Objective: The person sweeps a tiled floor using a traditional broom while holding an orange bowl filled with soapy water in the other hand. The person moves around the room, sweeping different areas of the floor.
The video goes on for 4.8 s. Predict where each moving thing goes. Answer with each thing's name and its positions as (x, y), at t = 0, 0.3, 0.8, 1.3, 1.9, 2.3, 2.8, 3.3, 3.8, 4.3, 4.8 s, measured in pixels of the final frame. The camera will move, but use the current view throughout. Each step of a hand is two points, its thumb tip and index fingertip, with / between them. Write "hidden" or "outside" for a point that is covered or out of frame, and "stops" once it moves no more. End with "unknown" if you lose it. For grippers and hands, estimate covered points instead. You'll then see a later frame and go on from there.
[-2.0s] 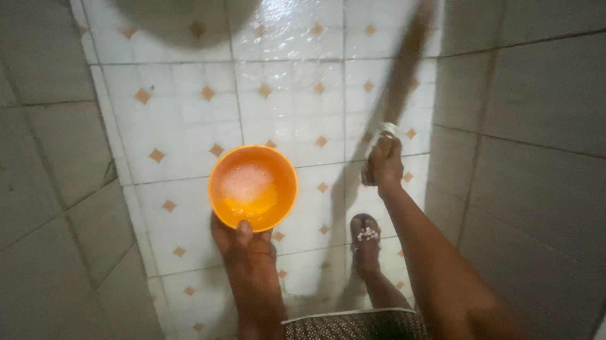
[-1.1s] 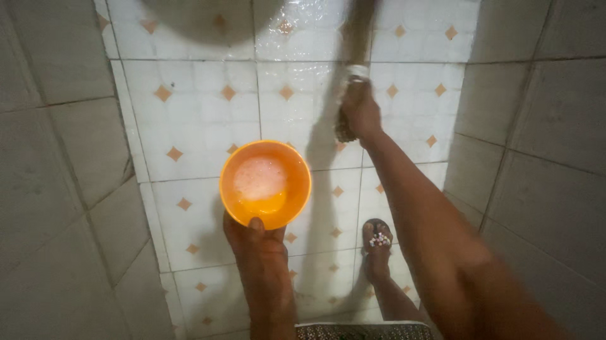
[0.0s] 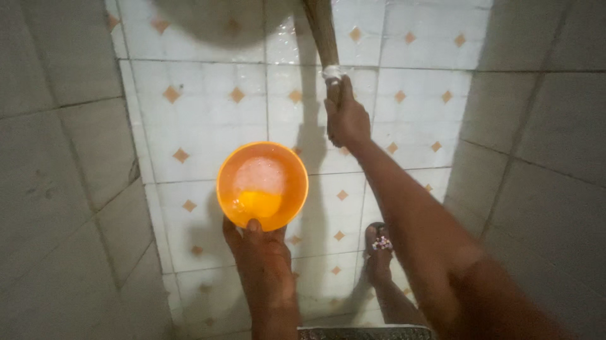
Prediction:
orange plastic bowl: (262, 187) (259, 181) (234, 195) (218, 208) (199, 233) (169, 226) (178, 245) (187, 237) (193, 236) (199, 237) (208, 236)
traditional stick broom: (328, 52) (320, 72) (250, 85) (247, 68) (254, 92) (276, 142) (292, 109) (299, 96) (297, 83) (270, 44) (229, 77)
left hand: (252, 219)/(235, 203) (251, 216)/(229, 201) (230, 238)/(213, 226) (218, 247)/(191, 244) (203, 248)/(167, 262) (200, 241)/(134, 282) (179, 299)/(183, 261) (195, 287)/(183, 264) (196, 287)/(186, 265) (198, 287)/(187, 265) (204, 286)/(190, 261)
right hand: (327, 103)/(346, 80) (322, 132)/(334, 120) (292, 141)/(297, 110) (286, 130)/(290, 92) (293, 172)/(306, 144) (323, 224)/(331, 194) (359, 163)/(357, 134) (348, 154)/(357, 129) (319, 147)/(332, 130) (284, 90)/(297, 81) (269, 111)/(279, 96)

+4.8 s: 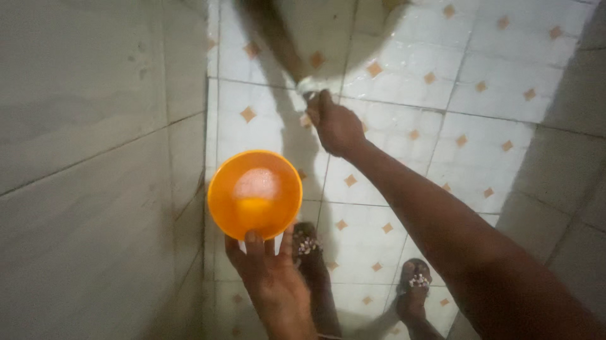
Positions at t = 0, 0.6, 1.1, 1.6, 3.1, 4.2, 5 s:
orange plastic bowl: (255, 195) (273, 187) (278, 184) (285, 180) (272, 192) stops
traditional stick broom: (291, 61) (388, 57) (426, 36) (507, 30) (414, 55) (414, 81) (368, 79)
left hand: (246, 238)/(231, 219) (296, 238)/(255, 216) (280, 216)/(257, 203) (276, 212)/(257, 199) (264, 227)/(247, 218) stops
right hand: (322, 99)/(333, 87) (384, 105)/(401, 96) (439, 71)/(464, 51) (505, 66)/(536, 45) (423, 88)/(438, 78) (434, 125)/(445, 119) (362, 77)/(378, 51)

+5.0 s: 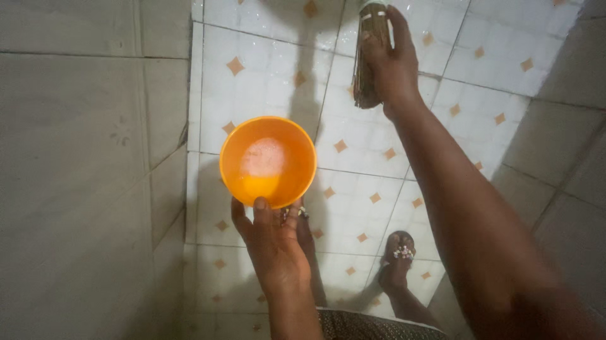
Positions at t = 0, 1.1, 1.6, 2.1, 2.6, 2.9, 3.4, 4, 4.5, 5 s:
orange plastic bowl: (268, 162) (315, 169) (316, 168) (322, 166) (319, 165) (304, 164) (310, 157) (303, 154) (317, 148) (310, 147)
traditional stick broom: (371, 42) (382, 47) (407, 56) (414, 55) (379, 62) (438, 84) hidden hidden hidden hidden
left hand: (257, 200)/(236, 192) (306, 212)/(285, 182) (307, 208)/(290, 182) (310, 204)/(293, 177) (311, 205)/(287, 176) (290, 200)/(270, 178) (296, 205)/(279, 181) (288, 195)/(271, 170) (300, 189)/(279, 167) (292, 192)/(275, 170)
right hand: (366, 39)/(384, 10) (373, 76)/(388, 52) (395, 82)/(418, 63) (401, 84)/(419, 62) (366, 100)/(386, 76) (431, 139)/(456, 109) (527, 75)/(549, 34) (522, 79)/(538, 54) (546, 68)/(559, 53) (585, 45)/(593, 35)

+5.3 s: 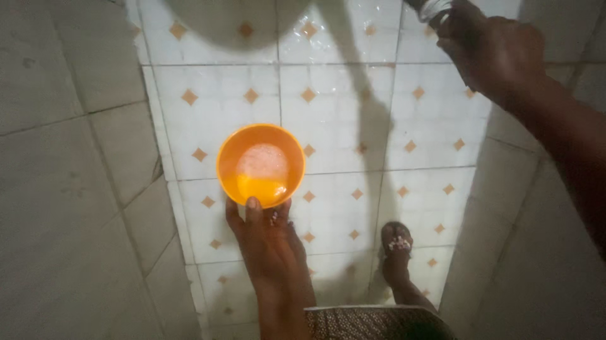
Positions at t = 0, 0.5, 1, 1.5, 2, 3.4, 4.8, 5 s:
orange plastic bowl: (260, 166) (259, 172) (252, 184) (247, 190) (241, 191) (267, 185) (245, 184) (241, 182)
traditional stick broom: (429, 8) outside (391, 7) (368, 15) (342, 27) (331, 56) hidden hidden
left hand: (248, 208)/(239, 192) (256, 211)/(243, 191) (240, 223)/(234, 215) (238, 226)/(227, 220) (233, 227)/(224, 221) (255, 221)/(247, 200) (234, 220)/(228, 206) (230, 217)/(223, 200)
right hand: (444, 49)/(460, 16) (420, 33)/(437, 6) (400, 43)/(413, 4) (376, 51)/(390, 18) (353, 47)/(366, 33) (324, 80)/(343, 48) (454, 17)/(465, 25) (464, 16)/(480, 14)

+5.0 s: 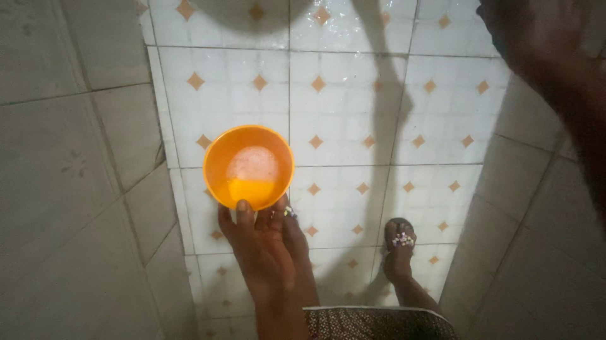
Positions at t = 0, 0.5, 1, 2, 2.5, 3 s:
orange plastic bowl: (249, 168) (249, 167) (247, 171) (232, 181) (217, 176) (209, 163)
traditional stick broom: hidden hidden (419, 27) (271, 19) (243, 75) (335, 118)
left hand: (239, 204)/(229, 187) (240, 206)/(231, 190) (245, 206)/(228, 189) (230, 215)/(209, 214) (218, 209)/(197, 215) (200, 194)/(171, 195)
right hand: (487, 1)/outside (490, 18)/(504, 21) (451, 75)/(461, 59) (272, 40)/(283, 32) (302, 153)/(313, 133) (380, 196)/(387, 182)

